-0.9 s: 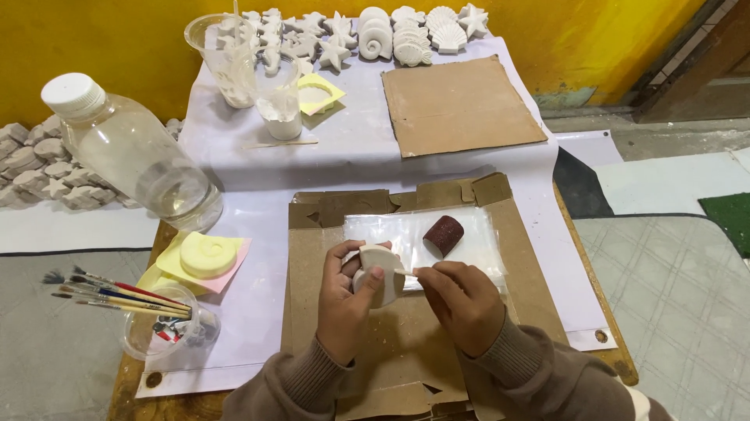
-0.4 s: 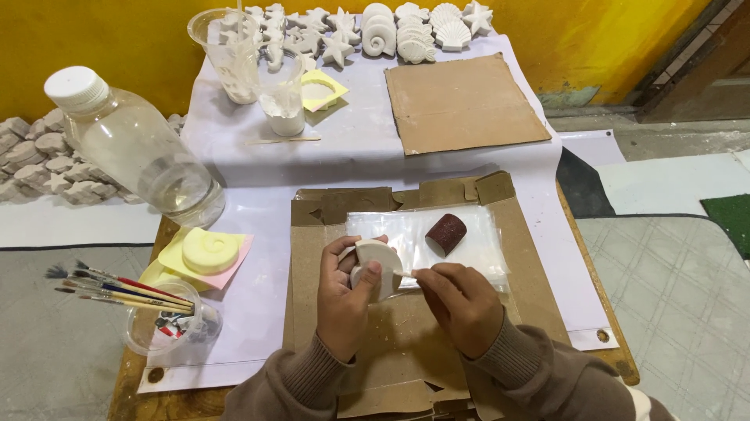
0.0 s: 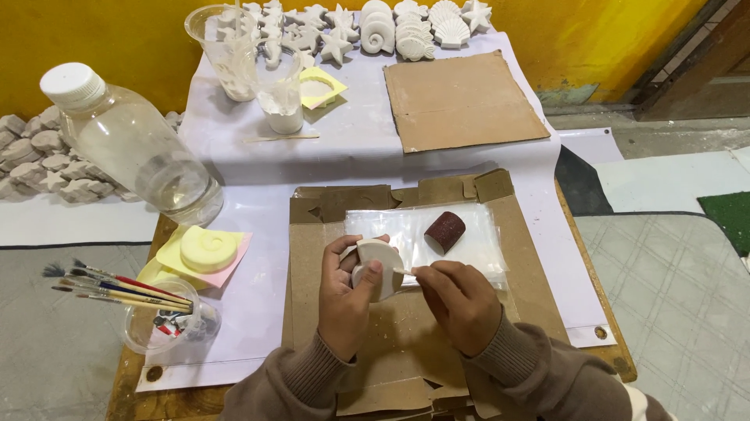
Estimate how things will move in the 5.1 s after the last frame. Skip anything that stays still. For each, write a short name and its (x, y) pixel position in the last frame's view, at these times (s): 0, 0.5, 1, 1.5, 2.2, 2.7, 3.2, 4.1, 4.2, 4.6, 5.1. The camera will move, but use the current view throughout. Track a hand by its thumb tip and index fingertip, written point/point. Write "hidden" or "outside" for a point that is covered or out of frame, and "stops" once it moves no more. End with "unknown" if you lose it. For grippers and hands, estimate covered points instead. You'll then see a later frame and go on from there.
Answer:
small flat wooden stick: (409, 272) (408, 279) (403, 283) (426, 266) (413, 268) (413, 266) (413, 267) (413, 267) (407, 274) (408, 272) (403, 279)
left hand: (376, 264)/(361, 241) (371, 261)/(355, 241) (370, 261)/(352, 241) (374, 253)/(377, 241) (384, 262)/(371, 241) (382, 262)/(375, 242) (383, 261)/(374, 240) (383, 261)/(374, 240) (374, 259)/(364, 237) stops
right hand: (423, 276)/(420, 267) (419, 285)/(418, 272) (415, 291)/(413, 278) (436, 272)/(432, 259) (425, 271)/(423, 259) (426, 270)/(423, 259) (423, 272)/(423, 260) (421, 273)/(423, 262) (418, 279)/(418, 268) (417, 278)/(420, 266) (414, 283)/(411, 274)

